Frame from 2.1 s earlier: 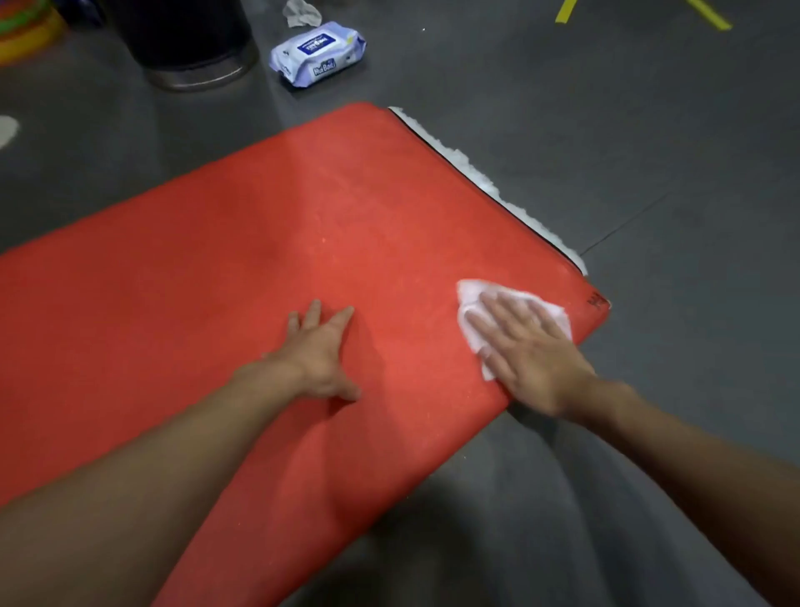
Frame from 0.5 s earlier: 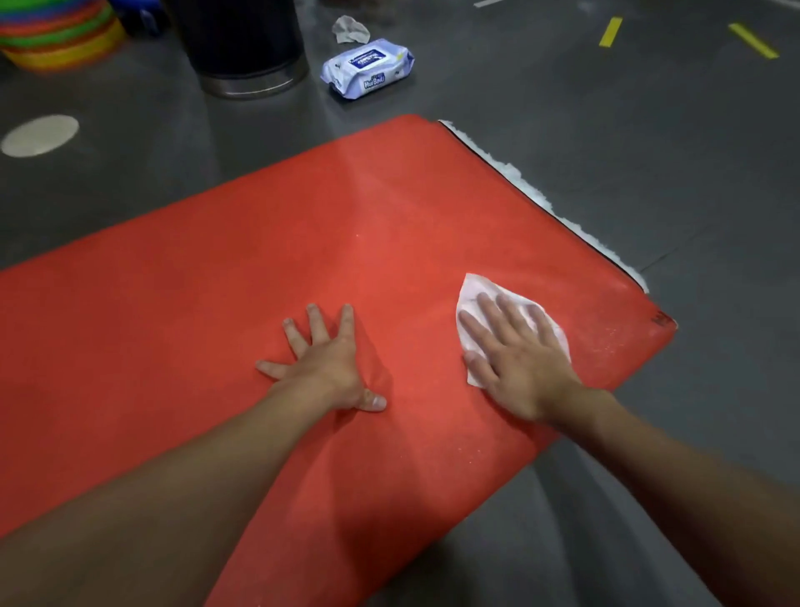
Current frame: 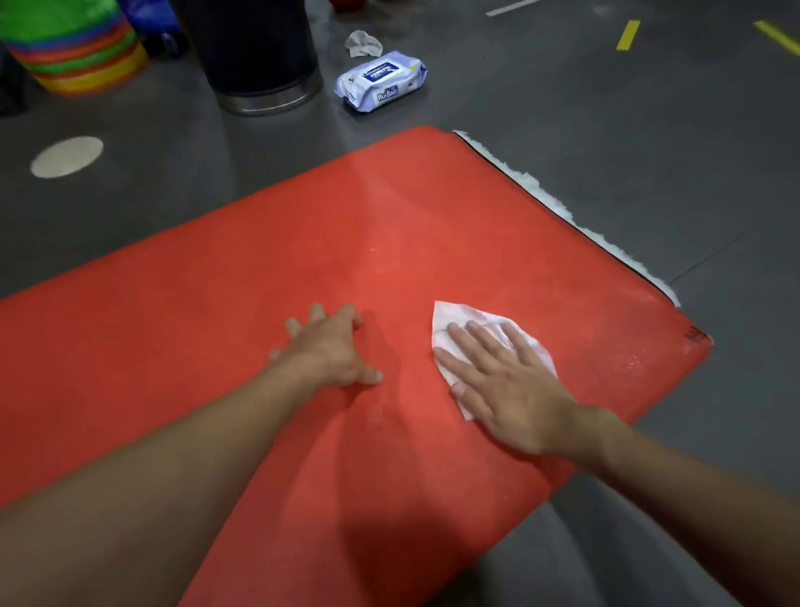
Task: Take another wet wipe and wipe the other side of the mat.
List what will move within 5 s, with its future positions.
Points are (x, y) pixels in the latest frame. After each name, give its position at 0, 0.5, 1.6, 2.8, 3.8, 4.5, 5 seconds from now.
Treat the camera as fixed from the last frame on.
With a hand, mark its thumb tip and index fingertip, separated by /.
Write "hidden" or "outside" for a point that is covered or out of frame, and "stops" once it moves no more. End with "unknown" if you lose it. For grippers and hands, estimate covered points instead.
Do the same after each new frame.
white wet wipe: (488, 355) (483, 317) (431, 254) (367, 208) (354, 165) (325, 211) (366, 209)
left hand: (390, 381)/(357, 320) (350, 273)/(329, 246) (347, 272)/(329, 246) (334, 262)/(311, 234) (335, 261)/(309, 226) (318, 248)/(295, 217) (315, 245)/(297, 219)
right hand: (455, 383)/(440, 351) (445, 336)/(444, 302) (407, 270)/(395, 250) (344, 221)/(332, 204) (322, 172)/(322, 157) (296, 233)/(285, 212) (340, 224)/(329, 207)

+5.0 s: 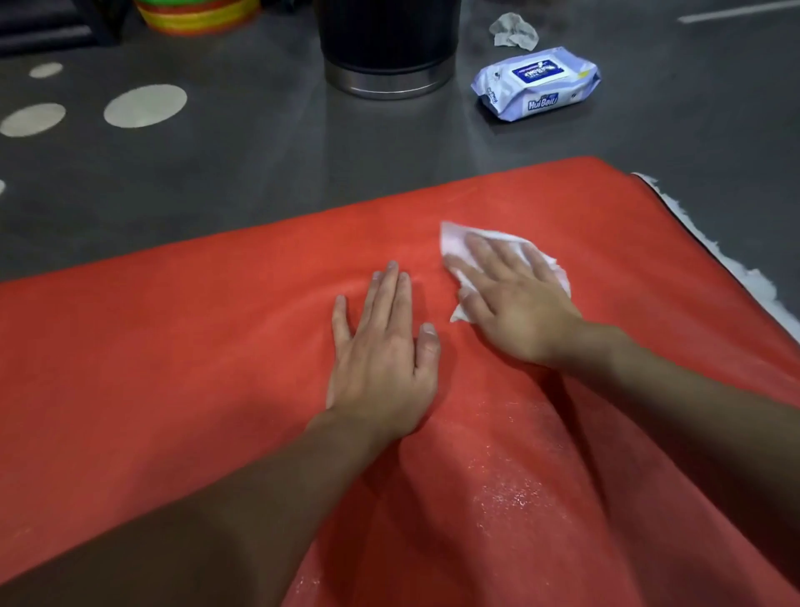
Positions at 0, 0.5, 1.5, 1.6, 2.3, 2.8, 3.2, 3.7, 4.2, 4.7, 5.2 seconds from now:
white wet wipe: (502, 273) (482, 366) (554, 430) (589, 402) (649, 506) (688, 572) outside outside outside outside outside
left hand: (428, 326)/(404, 269) (426, 329)/(406, 272) (474, 392)/(453, 317) (513, 536)/(475, 378) outside/(484, 457) outside/(492, 495) outside/(508, 548) outside outside outside outside/(432, 549)
right hand: (461, 287)/(446, 252) (428, 389)/(415, 342) (515, 461)/(481, 399) (550, 419)/(520, 358) (581, 538)/(549, 437) (643, 606)/(589, 494) outside/(691, 531) outside outside outside outside

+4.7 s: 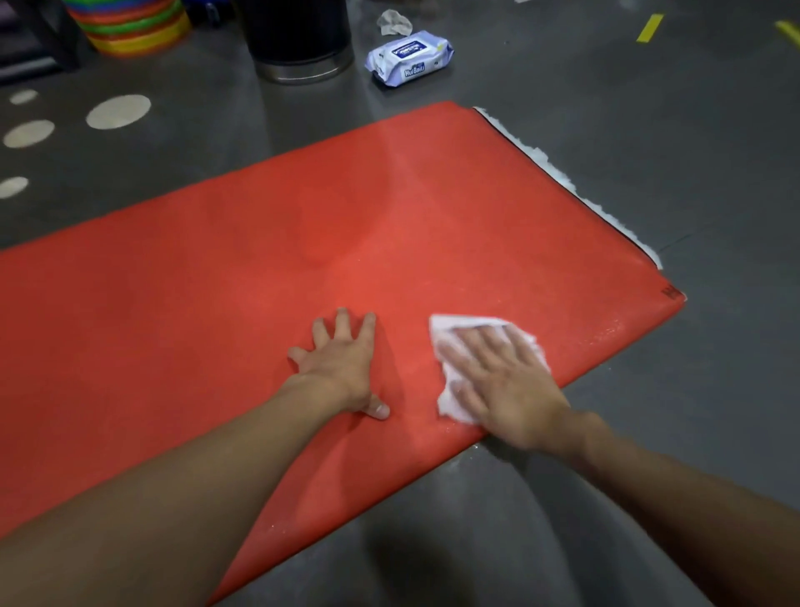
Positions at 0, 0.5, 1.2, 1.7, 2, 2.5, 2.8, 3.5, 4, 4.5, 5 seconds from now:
white wet wipe: (486, 368) (458, 372) (436, 339) (438, 323) (421, 323) (436, 254) (425, 237) (379, 228) (388, 186) (351, 190) (348, 165)
left hand: (385, 420)/(370, 312) (372, 389)/(358, 290) (372, 373)/(362, 297) (340, 261)/(327, 240) (339, 253)/(325, 227) (333, 243)/(311, 215) (331, 243)/(311, 217) (317, 243)/(300, 237) (318, 234)/(299, 210) stops
right hand: (460, 382)/(447, 344) (424, 395)/(425, 356) (410, 358)/(405, 317) (405, 337)/(402, 296) (389, 337)/(378, 304) (407, 260)/(405, 237) (398, 243)/(397, 221) (349, 235)/(344, 214) (362, 191)/(361, 172) (325, 197)/(313, 182) (320, 172)/(320, 148)

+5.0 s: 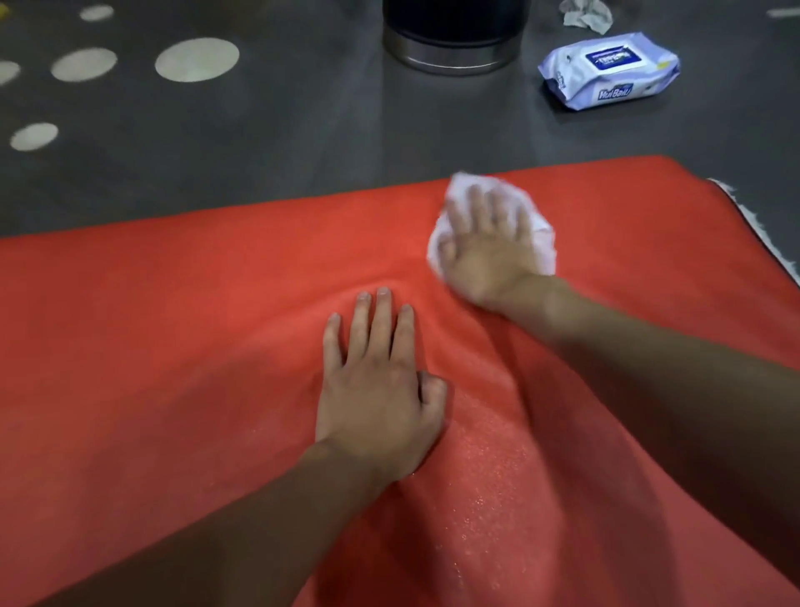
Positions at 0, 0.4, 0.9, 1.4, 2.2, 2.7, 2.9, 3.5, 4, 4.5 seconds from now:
white wet wipe: (491, 233) (459, 218) (452, 221) (491, 238) (468, 346) (524, 349) (525, 415) (519, 504) (602, 527) outside
left hand: (430, 371)/(404, 303) (430, 371)/(404, 305) (429, 370)/(403, 299) (421, 369)/(386, 289) (420, 358)/(390, 294) (422, 358)/(398, 300) (424, 367)/(410, 310) outside/(395, 472) outside/(401, 518) outside
right hand: (446, 234)/(454, 192) (419, 219)/(411, 186) (403, 228)/(398, 192) (446, 242)/(438, 207) (430, 373)/(404, 318) (472, 364)/(464, 304) (481, 427)/(452, 368) (473, 554)/(441, 464) (540, 552)/(520, 443) outside

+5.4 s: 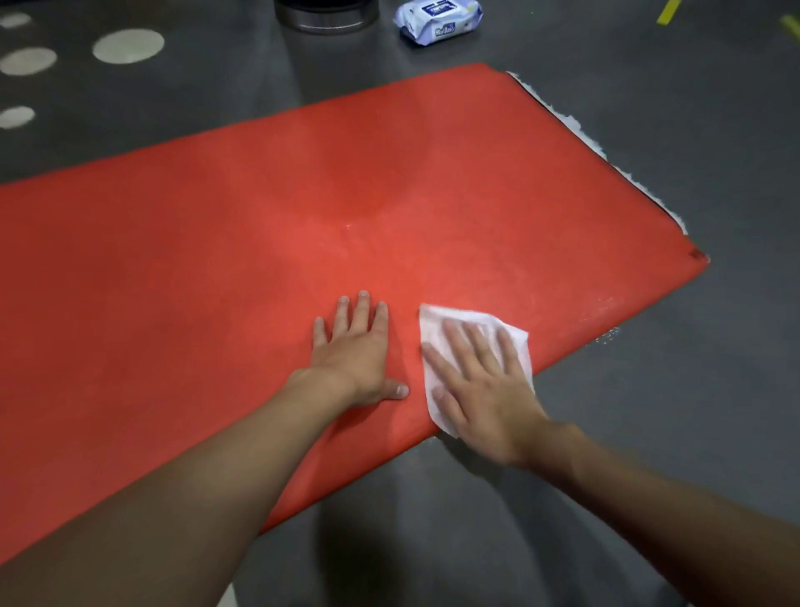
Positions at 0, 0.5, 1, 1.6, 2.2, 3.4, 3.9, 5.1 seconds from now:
white wet wipe: (475, 367) (479, 351) (449, 344) (427, 325) (406, 322) (379, 243) (386, 201) (331, 186)
left hand: (406, 390)/(382, 296) (381, 386)/(353, 296) (355, 376)/(340, 274) (357, 374)/(341, 274) (329, 277)/(315, 250) (290, 218)/(265, 191) (287, 218)/(266, 191) (274, 211)/(246, 190)
right hand: (444, 388)/(435, 348) (445, 361)/(447, 322) (423, 364)/(407, 317) (402, 356)/(385, 312) (373, 339)/(362, 298) (350, 255)/(351, 220) (360, 208)/(357, 180) (304, 196)/(301, 167)

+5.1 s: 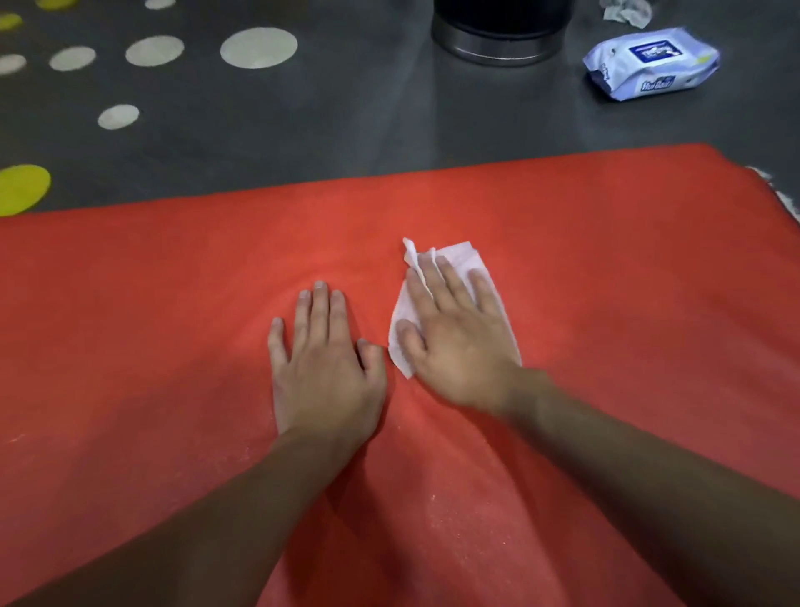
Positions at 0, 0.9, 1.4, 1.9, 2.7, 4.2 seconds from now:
white wet wipe: (451, 310) (442, 245) (460, 192) (389, 220) (411, 256) (399, 378)
left hand: (363, 342)/(334, 290) (367, 340)/(337, 284) (368, 340)/(337, 282) (367, 338)/(337, 283) (339, 328)/(318, 286) (362, 449)/(341, 317)
right hand: (409, 322)/(416, 269) (401, 253)/(414, 207) (428, 191)/(445, 153) (348, 238)/(344, 190) (372, 266)/(376, 220) (356, 405)/(362, 335)

